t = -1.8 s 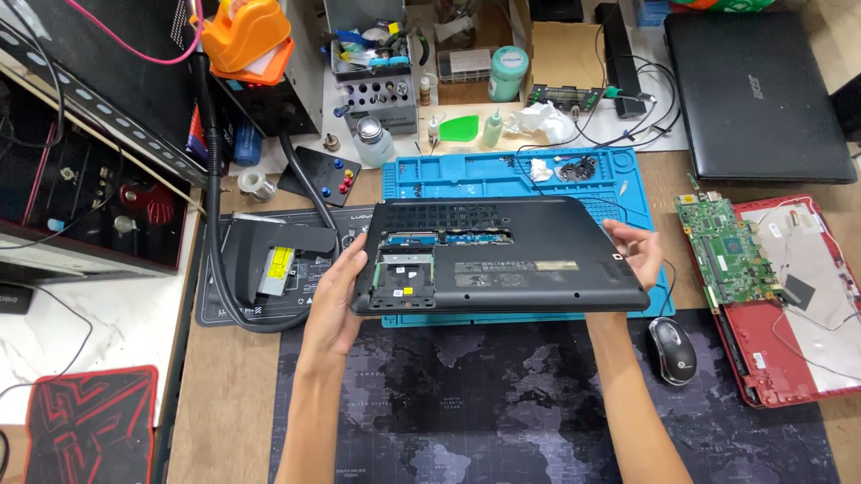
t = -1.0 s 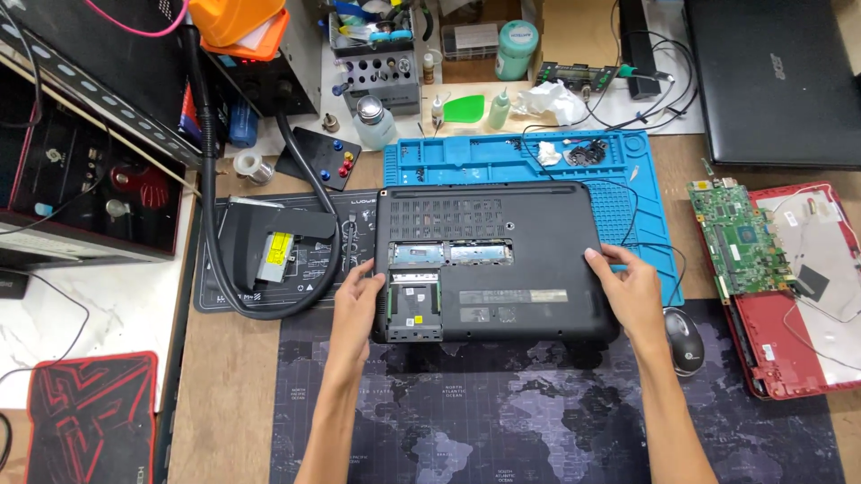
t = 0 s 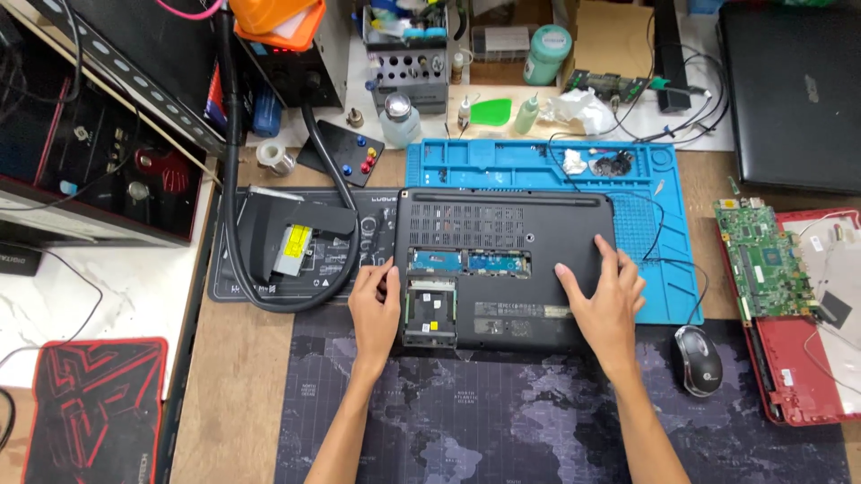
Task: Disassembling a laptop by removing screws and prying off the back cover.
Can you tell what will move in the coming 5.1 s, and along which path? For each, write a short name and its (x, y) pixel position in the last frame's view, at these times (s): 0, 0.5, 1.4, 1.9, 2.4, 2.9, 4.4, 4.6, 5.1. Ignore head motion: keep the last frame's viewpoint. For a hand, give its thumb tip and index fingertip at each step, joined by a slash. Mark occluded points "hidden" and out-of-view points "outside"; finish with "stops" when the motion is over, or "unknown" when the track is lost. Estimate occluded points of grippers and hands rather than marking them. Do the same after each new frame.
thin metal pry tool: hidden (380, 238) (384, 200) (387, 181) stops
left hand: (392, 272)/(394, 259) (384, 272)/(394, 255) (387, 177)/(389, 174) (405, 217)/(408, 194) (400, 226)/(410, 208) stops
right hand: (561, 268)/(598, 238) (559, 268)/(594, 240) (556, 267)/(590, 238) (557, 267)/(591, 240) (552, 264)/(583, 232) (404, 186)/(396, 147) (581, 188)/(578, 177) (574, 188)/(563, 179) (604, 187)/(591, 183)

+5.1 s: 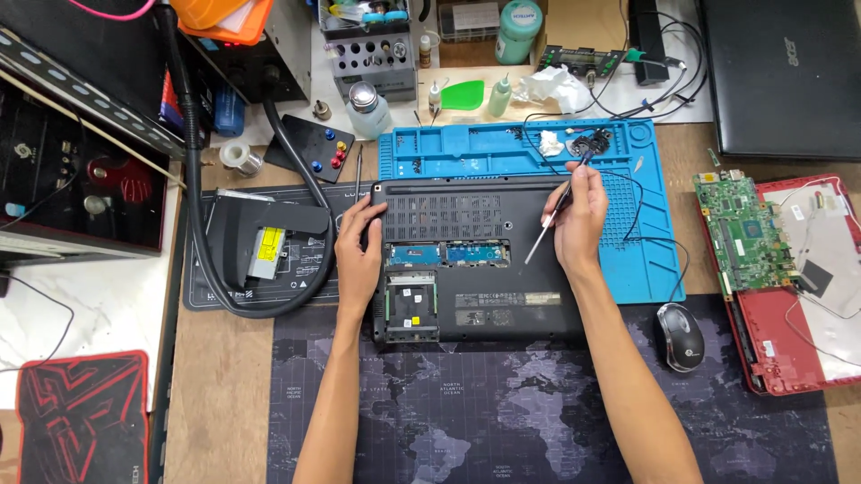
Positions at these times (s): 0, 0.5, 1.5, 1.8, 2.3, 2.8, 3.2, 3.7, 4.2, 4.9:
tiny black screw: hidden hidden hidden hidden (492, 152) (476, 216) stops
left hand: (375, 221)/(386, 205) (376, 219)/(387, 202) (507, 133)/(521, 133) (512, 132)/(521, 135) (488, 157)/(489, 155) (470, 222)/(477, 216) (474, 219)/(474, 215) stops
right hand: (579, 170)/(566, 167) (588, 182)/(593, 174) (587, 180)/(592, 172) (587, 181)/(591, 172) (589, 182)/(594, 174) (596, 184)/(601, 176) (587, 184)/(595, 176) (579, 185)/(588, 176) stops

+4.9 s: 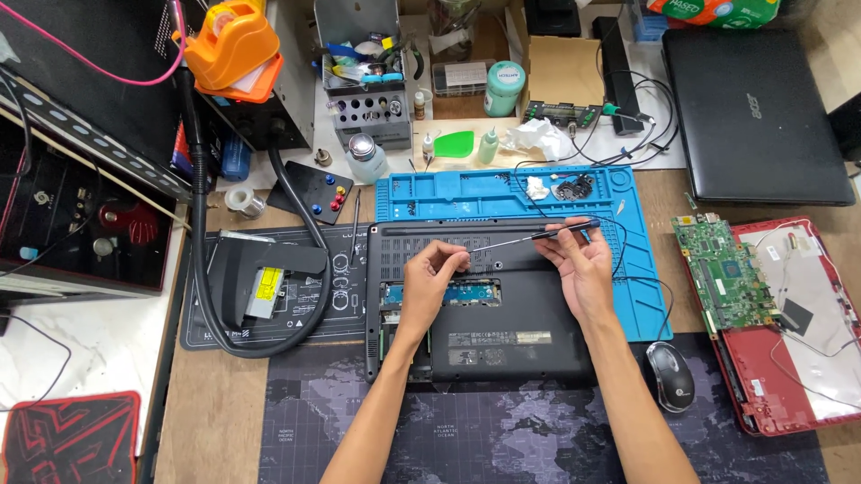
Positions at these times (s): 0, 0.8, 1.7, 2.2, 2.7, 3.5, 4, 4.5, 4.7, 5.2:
dark-handled precision screwdriver: (535, 237) (538, 234) (358, 201) (347, 202) (345, 199) (344, 197) (345, 196) (340, 195) (348, 195) (340, 196)
tiny black screw: (468, 251) (474, 252) (348, 231) hidden hidden hidden hidden hidden hidden hidden
left hand: (463, 253)/(468, 251) (375, 243)/(380, 230) (365, 258)/(341, 223) stops
right hand: (562, 231)/(570, 220) (566, 226)/(581, 212) (364, 196)/(362, 172) (347, 192)/(346, 171) (334, 196)/(343, 174) (343, 185)/(342, 173) (331, 194)/(339, 175) (337, 183)/(333, 166) (337, 188)/(343, 167) (335, 184)/(327, 168)

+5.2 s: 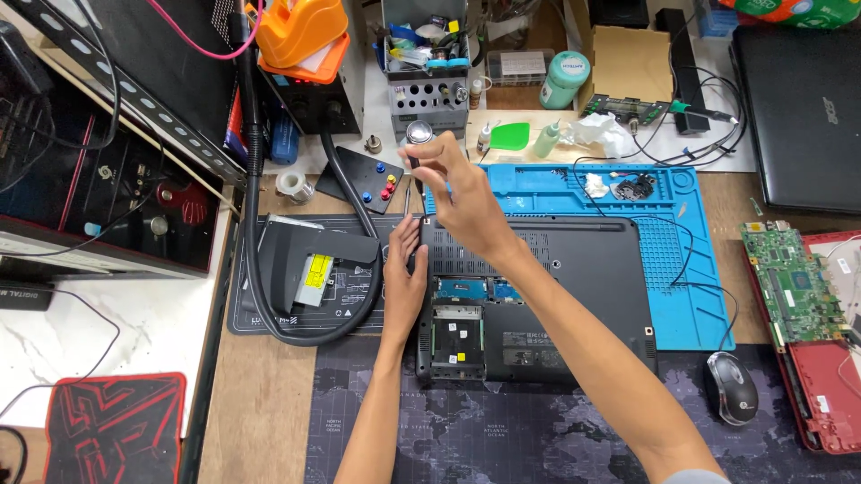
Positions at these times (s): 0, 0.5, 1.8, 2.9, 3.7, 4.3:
right hand: (413, 170)/(407, 153) (409, 177)/(410, 163) (401, 184)/(411, 162) (411, 175)/(410, 162) (398, 180)/(403, 162) (407, 172)/(407, 151)

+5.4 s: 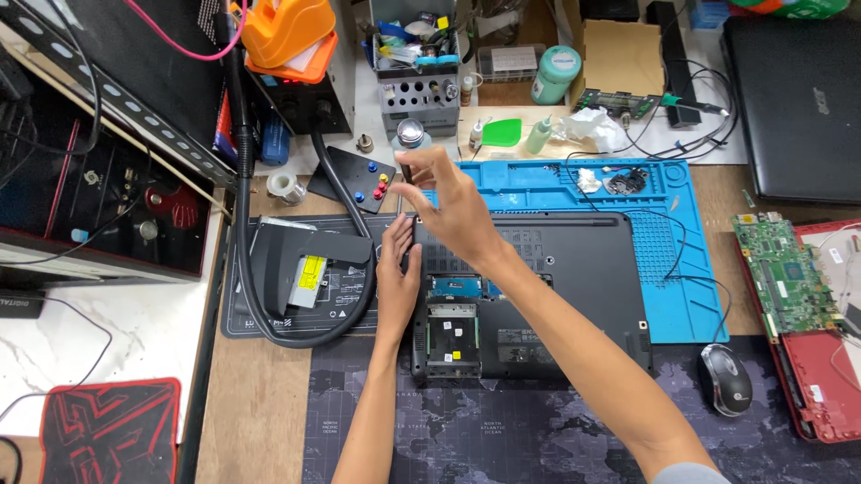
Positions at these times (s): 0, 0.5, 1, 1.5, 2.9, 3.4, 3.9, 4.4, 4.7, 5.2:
black laptop with open bottom bays: (527, 296) (527, 296) (527, 296) (527, 295) (521, 341) stops
dark-handled precision screwdriver: (409, 184) (553, 169) (622, 265) (637, 303) (611, 238) (607, 240) (607, 238) (610, 236) (612, 233) (599, 224)
tiny black screw: hidden hidden hidden hidden hidden hidden hidden hidden (547, 182) (529, 234)
left hand: (417, 245)/(401, 211) (419, 248)/(415, 219) (422, 251)/(426, 229) (431, 308)/(421, 279) (483, 394)/(471, 356) (538, 186)/(546, 182) (545, 173)/(551, 168) (551, 172)/(551, 168) (546, 181)/(545, 180) (527, 237)/(528, 229)
right hand: (394, 190)/(400, 156) (543, 177)/(596, 146) (619, 230)/(620, 217) (631, 271)/(622, 296) (631, 213)/(606, 228) (638, 217)/(610, 228) (639, 212)/(609, 223) (640, 213)/(609, 223) (648, 214)/(617, 222) (636, 215)/(619, 213)

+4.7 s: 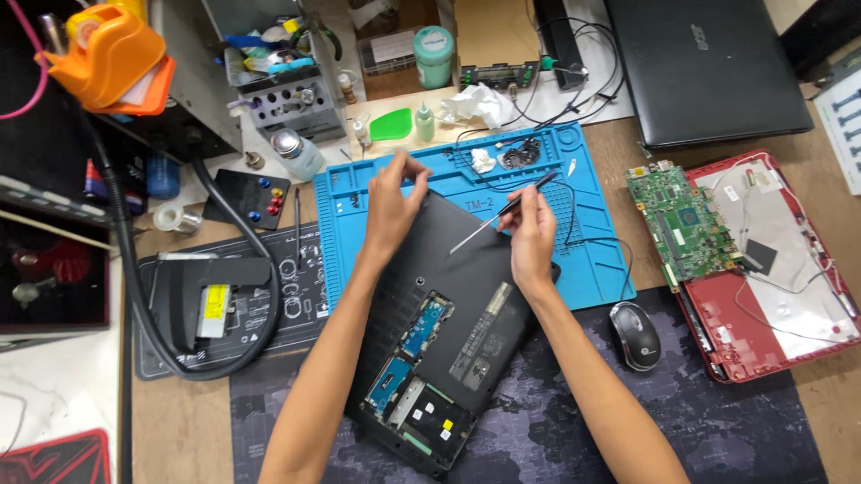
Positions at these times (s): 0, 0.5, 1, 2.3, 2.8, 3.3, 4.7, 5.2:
dark-handled precision screwdriver: (504, 212) (489, 206) (483, 210) (484, 208) (390, 234) (351, 245) (367, 238) (365, 237)
tiny black screw: (428, 173) (416, 229) (413, 236) (408, 232) hidden hidden hidden hidden
left hand: (427, 172)/(424, 172) (415, 233)/(414, 225) (406, 234)/(412, 230) (384, 234)/(384, 218) (371, 266)/(373, 260) (366, 267)/(372, 258) (369, 269)/(373, 271) (376, 270)/(360, 258)
right hand: (533, 188)/(509, 201) (520, 192)/(507, 191) (508, 198)/(511, 188) (516, 197)/(523, 187) (405, 226)/(427, 199) (364, 240)/(357, 222) (382, 229)/(392, 195) (379, 229)/(388, 198)

